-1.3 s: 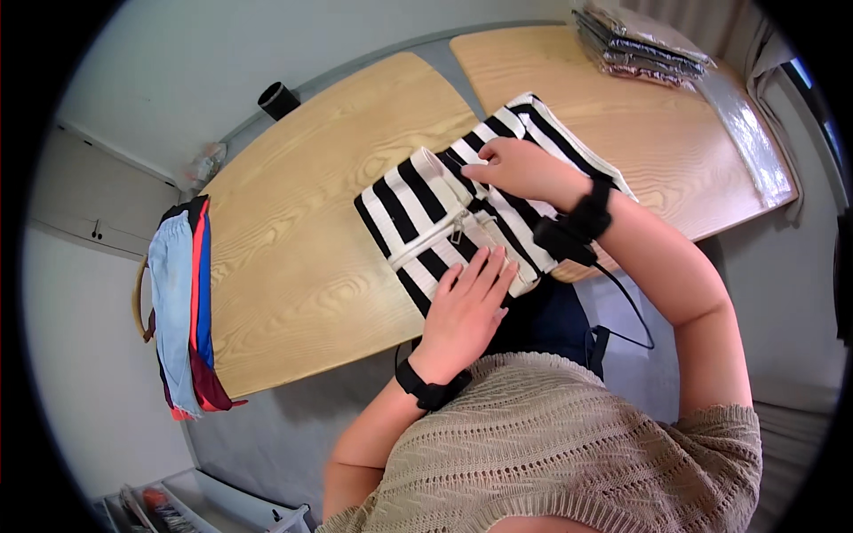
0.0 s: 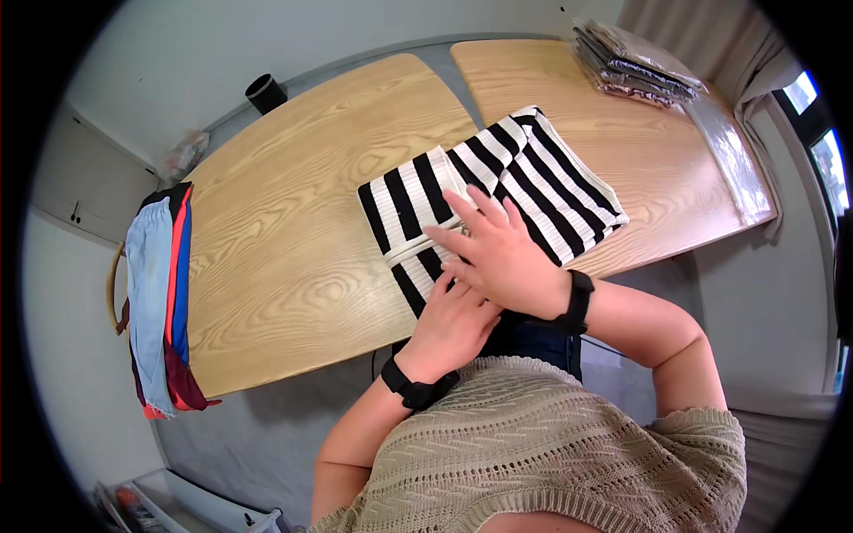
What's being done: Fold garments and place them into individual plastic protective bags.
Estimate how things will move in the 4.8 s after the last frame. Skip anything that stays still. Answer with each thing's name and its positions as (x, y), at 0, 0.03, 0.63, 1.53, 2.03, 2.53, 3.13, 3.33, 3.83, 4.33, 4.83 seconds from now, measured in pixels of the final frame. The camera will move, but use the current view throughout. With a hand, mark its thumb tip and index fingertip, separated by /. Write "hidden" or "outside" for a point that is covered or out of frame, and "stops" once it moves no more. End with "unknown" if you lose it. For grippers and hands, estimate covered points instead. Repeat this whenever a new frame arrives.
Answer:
black and white striped knit top: (488, 200) (491, 200) (466, 228) (390, 251) (383, 252) (392, 244) (396, 237) (395, 235) (385, 252) (393, 251) (399, 174)
left hand: (490, 321)/(513, 290) (488, 323)/(511, 291) (380, 259)/(392, 260) (382, 274)/(369, 223) (368, 265)/(355, 219) (436, 320)/(406, 255) (449, 317)/(439, 259) (455, 324)/(450, 267) (357, 242)/(358, 206) (345, 200)/(340, 205) (317, 199)/(302, 156)
right hand: (464, 244)/(446, 204) (462, 259)/(438, 222) (438, 262)/(426, 236) (401, 253)/(375, 255) (387, 282)/(375, 255) (429, 298)/(415, 300) (430, 332)/(433, 350) (457, 366)/(458, 372) (445, 298)/(436, 266) (449, 262)/(472, 215) (506, 209)/(498, 169)

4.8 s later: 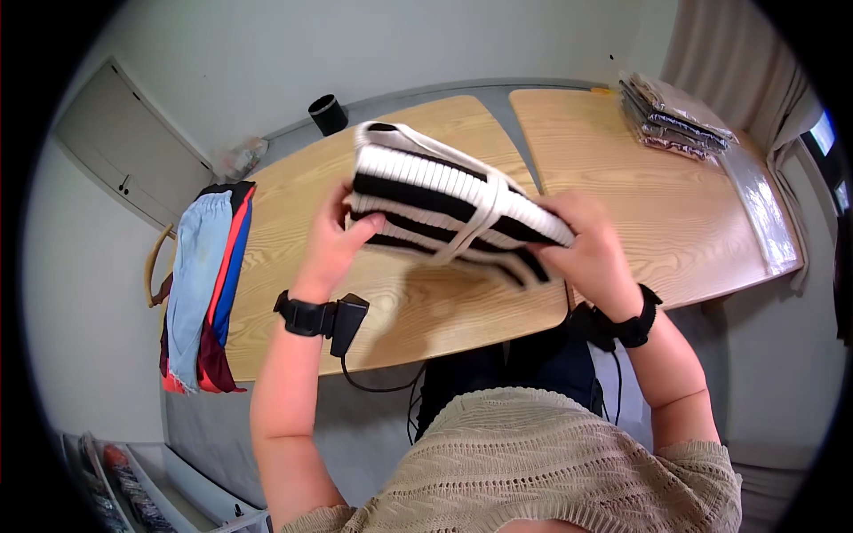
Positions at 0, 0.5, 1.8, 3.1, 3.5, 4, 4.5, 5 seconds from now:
black and white striped knit top: (453, 207) (489, 270) (500, 267) (503, 263) (503, 268) (502, 263) (503, 266) (511, 238)
clear plastic bag: (760, 207) (760, 207) (761, 205) (707, 111) (559, 109) (588, 186) stops
left hand: (380, 219)/(369, 180) (437, 327)/(434, 294) (486, 343)/(476, 315) (483, 342)/(491, 311) (462, 347)/(470, 316) (468, 341)/(474, 304) (477, 353)/(483, 324) (500, 349)/(509, 327)
right hand: (541, 245)/(536, 210) (567, 287)/(553, 270) (761, 248)/(759, 249) (647, 147)/(645, 151) (558, 189)/(563, 194) (588, 286)/(581, 295) (544, 286)/(516, 276) (543, 271)/(525, 249)

